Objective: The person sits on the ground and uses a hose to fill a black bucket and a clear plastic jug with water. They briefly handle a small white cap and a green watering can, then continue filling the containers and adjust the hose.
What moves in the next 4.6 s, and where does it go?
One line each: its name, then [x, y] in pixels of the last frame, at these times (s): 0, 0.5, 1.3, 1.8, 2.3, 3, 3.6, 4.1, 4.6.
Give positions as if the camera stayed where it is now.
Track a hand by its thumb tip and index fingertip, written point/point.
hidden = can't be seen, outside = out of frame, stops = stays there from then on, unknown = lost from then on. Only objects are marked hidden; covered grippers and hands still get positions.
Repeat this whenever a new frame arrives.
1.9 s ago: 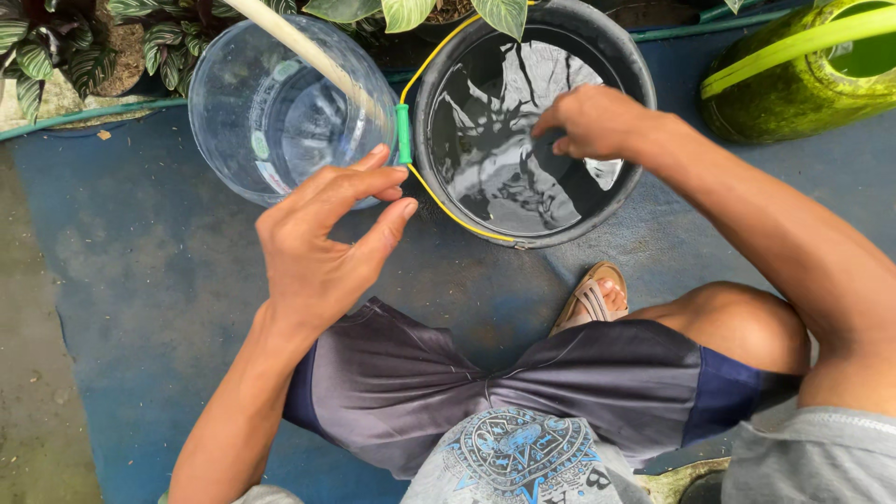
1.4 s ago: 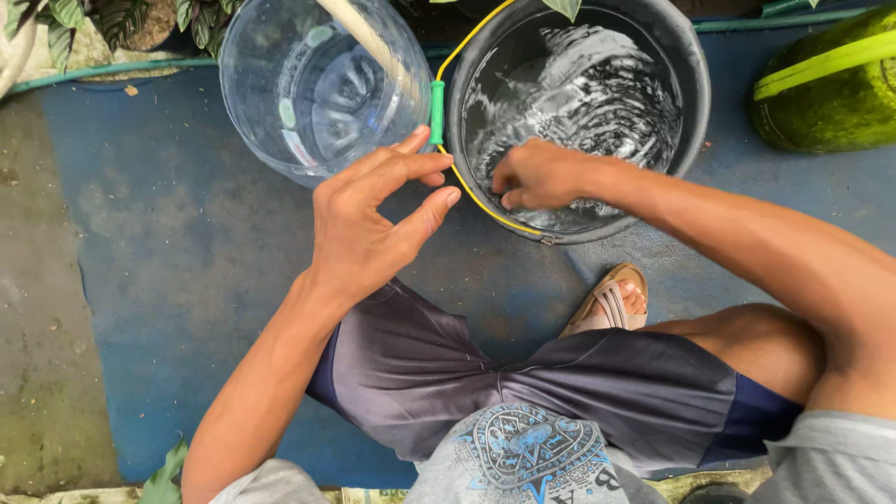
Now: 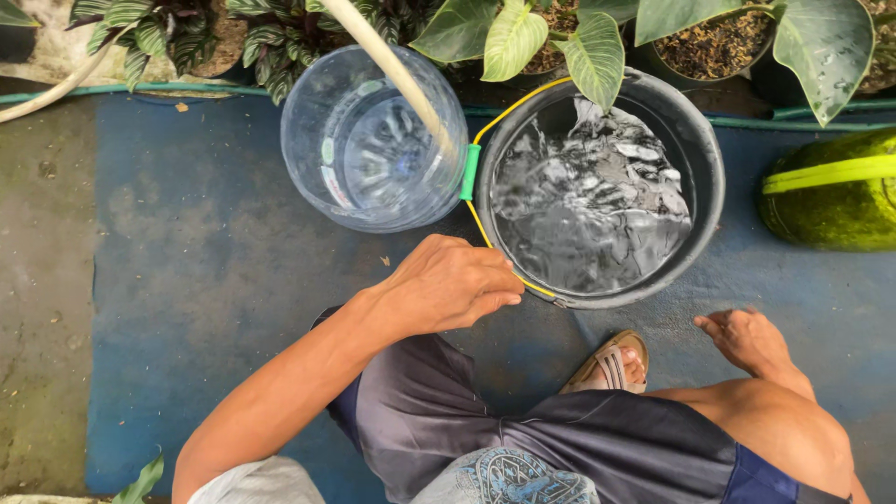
left hand: [508, 303]/[512, 291] [525, 309]/[526, 287] [527, 303]/[527, 279] [527, 304]/[528, 282] [516, 275]/[519, 260] [476, 219]/[480, 202] [452, 196]/[452, 179] [450, 194]/[453, 178] [453, 189]/[453, 171]
right hand: [702, 324]/[706, 320] [715, 318]/[722, 322] outside outside [856, 43]/[857, 33] [837, 70]/[870, 55] [865, 81]/[860, 55] [857, 76]/[860, 43] [846, 86]/[859, 44]

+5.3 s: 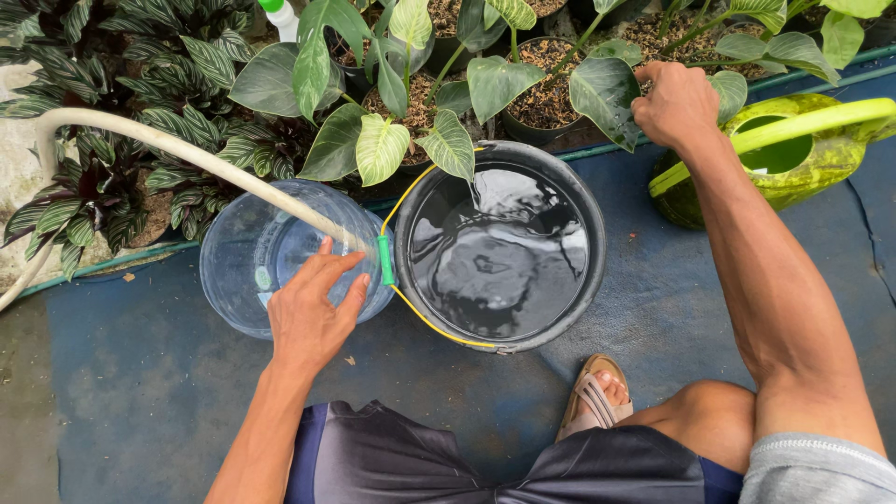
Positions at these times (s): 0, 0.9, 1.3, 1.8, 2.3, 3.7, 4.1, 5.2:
left hand: [363, 279]/[358, 259] [362, 280]/[357, 262] [365, 281]/[361, 264] [366, 284]/[361, 268] [363, 286]/[358, 268] [318, 276]/[318, 257] [324, 273]/[324, 251] [319, 270]/[316, 247]
right hand: [643, 105]/[639, 74] [639, 108]/[640, 78] [632, 106]/[636, 80] [633, 105]/[640, 79] [631, 107]/[641, 82] [642, 108]/[652, 96] [646, 101]/[659, 87] [565, 168]/[567, 160]

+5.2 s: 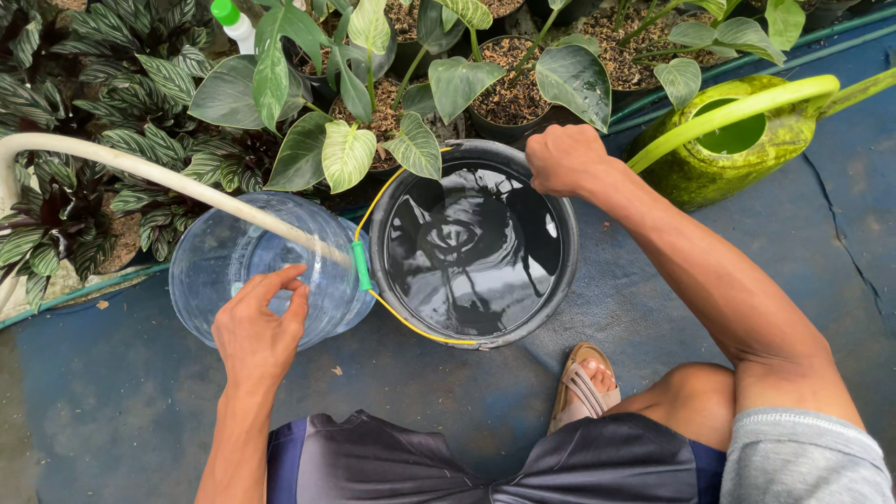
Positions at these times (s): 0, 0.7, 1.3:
left hand: [304, 290]/[300, 268] [299, 289]/[296, 270] [139, 194]/[143, 186]
right hand: [544, 179]/[546, 171] [523, 204]/[517, 194] [260, 199]/[248, 147]

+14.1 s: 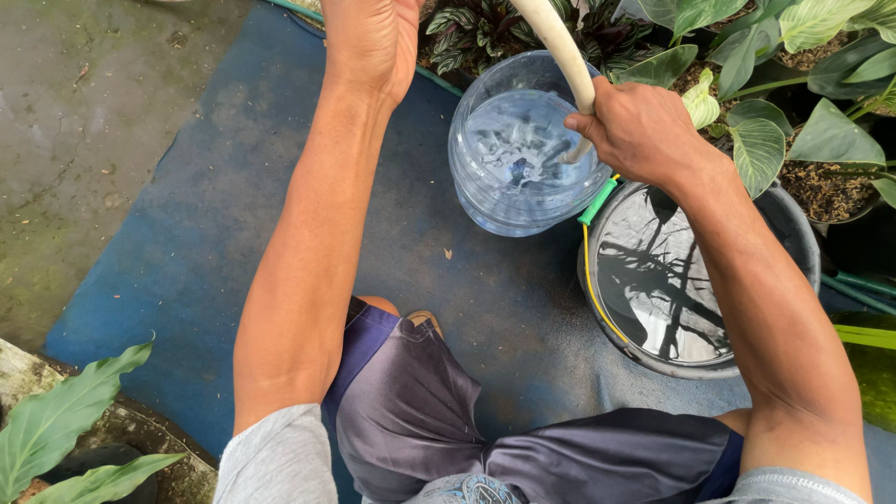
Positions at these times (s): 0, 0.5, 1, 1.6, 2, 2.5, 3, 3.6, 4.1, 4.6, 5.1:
cream garden hose: [553, 35] [551, 42] outside outside outside outside outside hidden outside outside outside
right hand: [569, 124]/[600, 113] [567, 126]/[597, 116] [546, 89]/[576, 75] [559, 87]/outside [658, 176]/[682, 82] [695, 202]/[729, 133] [788, 181]/[836, 147] outside outside outside outside

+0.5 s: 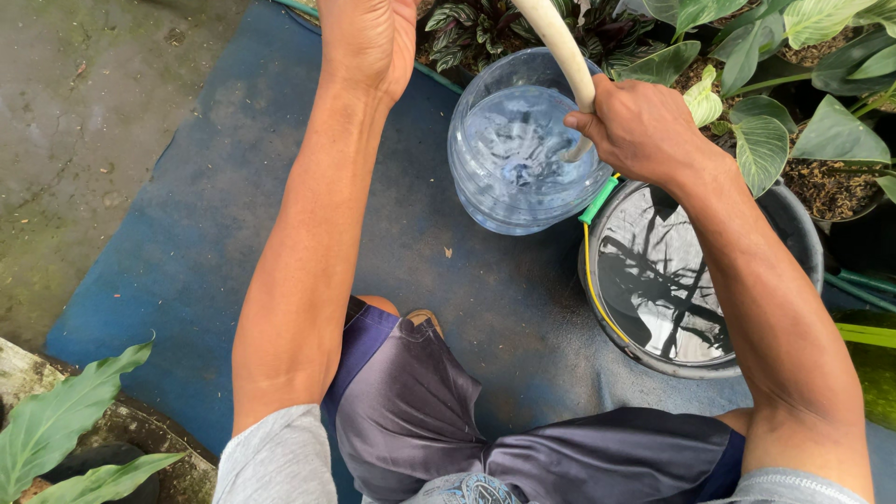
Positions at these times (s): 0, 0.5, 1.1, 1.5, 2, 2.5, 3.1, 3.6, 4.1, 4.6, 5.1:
cream garden hose: [552, 34] outside outside outside outside outside hidden outside outside outside outside
right hand: [567, 122]/[598, 111] [546, 84]/[578, 69] [559, 87]/outside [663, 180]/[689, 80] [700, 206]/[737, 133] [798, 184]/[850, 148] outside outside outside outside [639, 131]/[631, 121]

